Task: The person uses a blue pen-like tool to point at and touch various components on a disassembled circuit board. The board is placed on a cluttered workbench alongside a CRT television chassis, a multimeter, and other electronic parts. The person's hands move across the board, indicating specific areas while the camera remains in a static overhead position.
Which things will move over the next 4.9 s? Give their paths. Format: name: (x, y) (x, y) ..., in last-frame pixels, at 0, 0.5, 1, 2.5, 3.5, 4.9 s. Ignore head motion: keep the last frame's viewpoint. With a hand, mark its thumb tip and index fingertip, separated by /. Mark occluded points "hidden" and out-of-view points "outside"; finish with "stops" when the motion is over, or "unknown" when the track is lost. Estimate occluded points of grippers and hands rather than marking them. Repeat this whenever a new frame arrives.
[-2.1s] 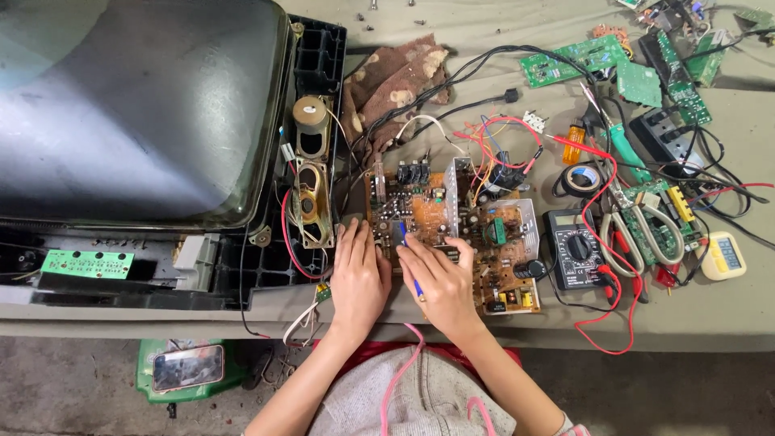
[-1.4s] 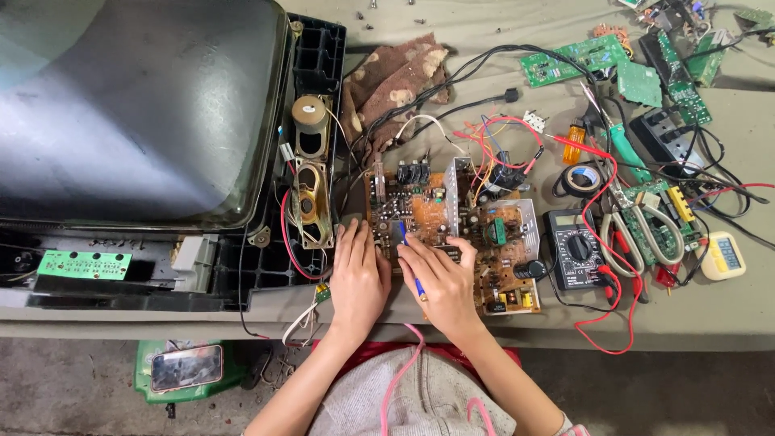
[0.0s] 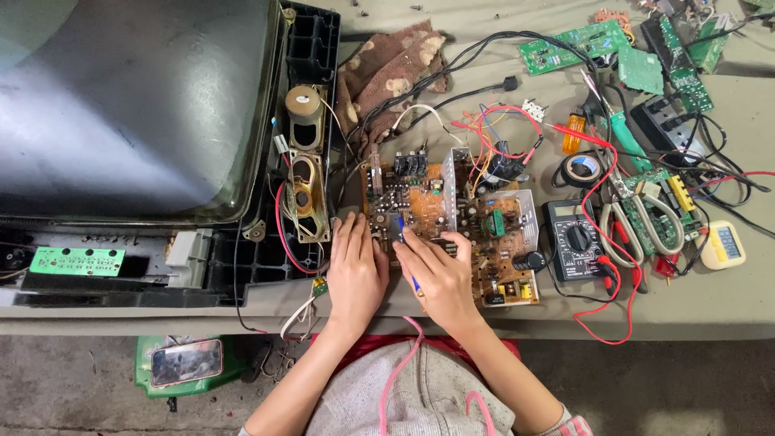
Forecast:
blue pen-like tool: (409, 254) (409, 256) (408, 256) (395, 248) (389, 241) (405, 253)
right hand: (402, 253)/(394, 247) (403, 256)/(392, 248) (402, 254)/(393, 248) (387, 240)/(385, 233) (380, 235)/(380, 229) (396, 247)/(392, 240)

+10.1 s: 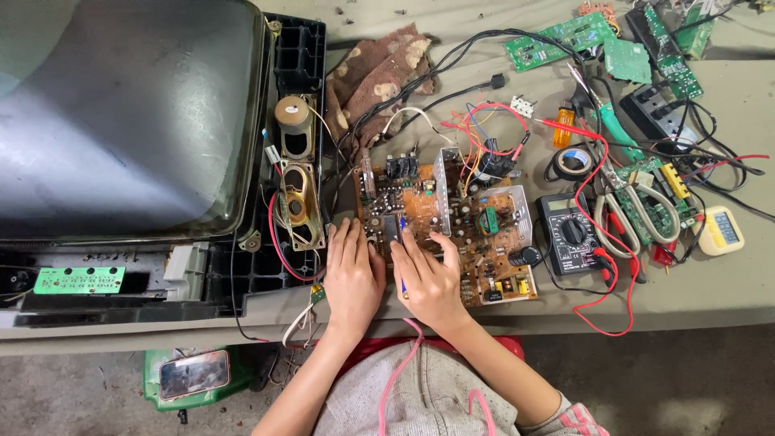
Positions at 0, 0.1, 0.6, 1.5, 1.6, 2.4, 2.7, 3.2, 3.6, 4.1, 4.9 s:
blue pen-like tool: (403, 256) (403, 256) (403, 256) (404, 256) (405, 256) (433, 218) (441, 224) (434, 243) stops
left hand: (370, 246)/(362, 229) (370, 245)/(362, 228) (370, 245)/(362, 228) (369, 249)/(361, 230) (369, 249)/(362, 230) (368, 247)/(362, 230) (367, 246)/(361, 221) (400, 211)/(401, 202) (394, 205)/(394, 201) stops
right hand: (396, 254)/(393, 245) (396, 253)/(393, 245) (398, 252)/(393, 245) (397, 252)/(392, 246) (396, 252)/(393, 245) (415, 221)/(412, 210) (426, 226)/(420, 212) (417, 255)/(420, 235) (419, 256)/(421, 238) stops

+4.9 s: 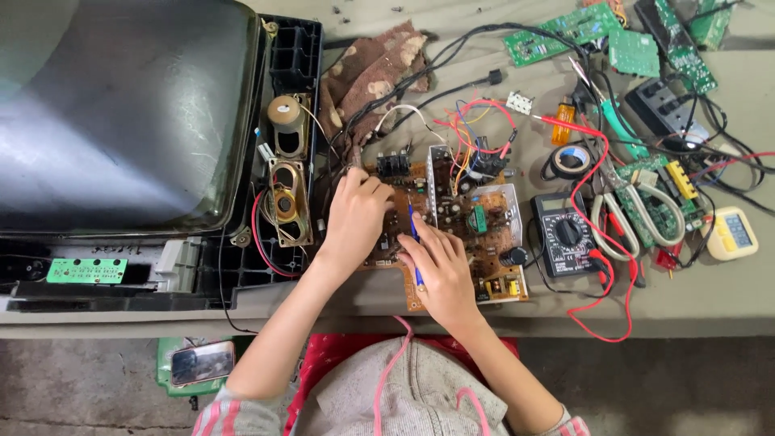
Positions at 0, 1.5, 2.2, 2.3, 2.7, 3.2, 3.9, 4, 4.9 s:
blue pen-like tool: (415, 245) (385, 234) stops
left hand: (383, 200)/(387, 195) (353, 242)/(354, 220) stops
right hand: (402, 253)/(401, 239) (375, 231)/(367, 227) (384, 229)/(372, 225) (384, 229)/(374, 225) (382, 230)/(373, 226) (381, 232)/(374, 228) stops

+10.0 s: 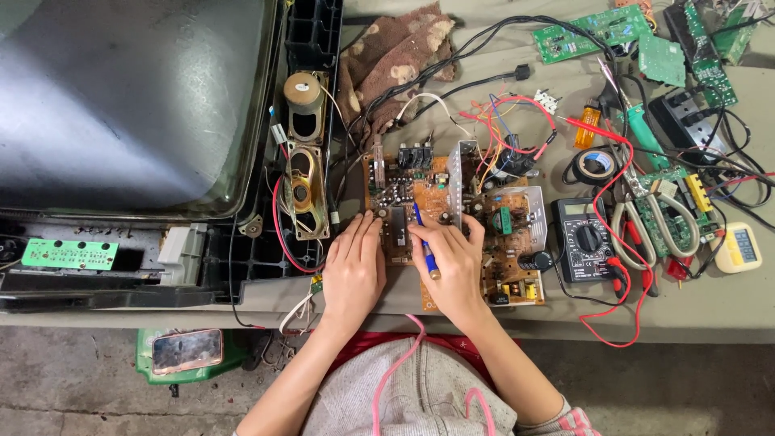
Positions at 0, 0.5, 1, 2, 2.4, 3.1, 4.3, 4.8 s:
blue pen-like tool: (424, 239) (421, 242) (420, 242) (419, 244) (420, 244) (408, 242) (444, 266) (453, 266)
left hand: (378, 238)/(379, 220) (376, 240)/(379, 221) (376, 242)/(379, 221) (376, 241)/(379, 220) (375, 243)/(378, 220) (375, 241)/(378, 220) (410, 199)/(408, 195) (413, 200)/(414, 196)
right hand: (414, 235)/(410, 232) (409, 237)/(405, 234) (409, 237)/(405, 235) (410, 237)/(403, 235) (408, 239)/(404, 234) (398, 238)/(390, 225) (438, 261)/(427, 252) (444, 263)/(435, 251)

